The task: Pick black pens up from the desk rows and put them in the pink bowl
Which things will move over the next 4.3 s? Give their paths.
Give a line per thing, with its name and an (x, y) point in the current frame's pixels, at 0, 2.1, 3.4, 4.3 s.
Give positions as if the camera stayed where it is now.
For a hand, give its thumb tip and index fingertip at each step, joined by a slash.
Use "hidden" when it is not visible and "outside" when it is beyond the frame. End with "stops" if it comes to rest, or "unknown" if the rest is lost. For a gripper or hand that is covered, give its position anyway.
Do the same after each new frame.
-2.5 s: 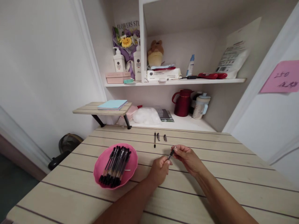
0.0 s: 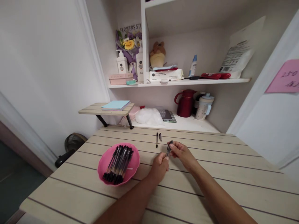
black pen: (157, 139) (150, 158) (164, 161) (164, 160)
left hand: (169, 158)/(171, 161) (153, 155)/(155, 159) (163, 167)/(168, 169) (164, 166)/(168, 169)
right hand: (170, 145)/(169, 147) (158, 162)/(162, 166) (169, 150)/(168, 149) (168, 151)/(165, 150)

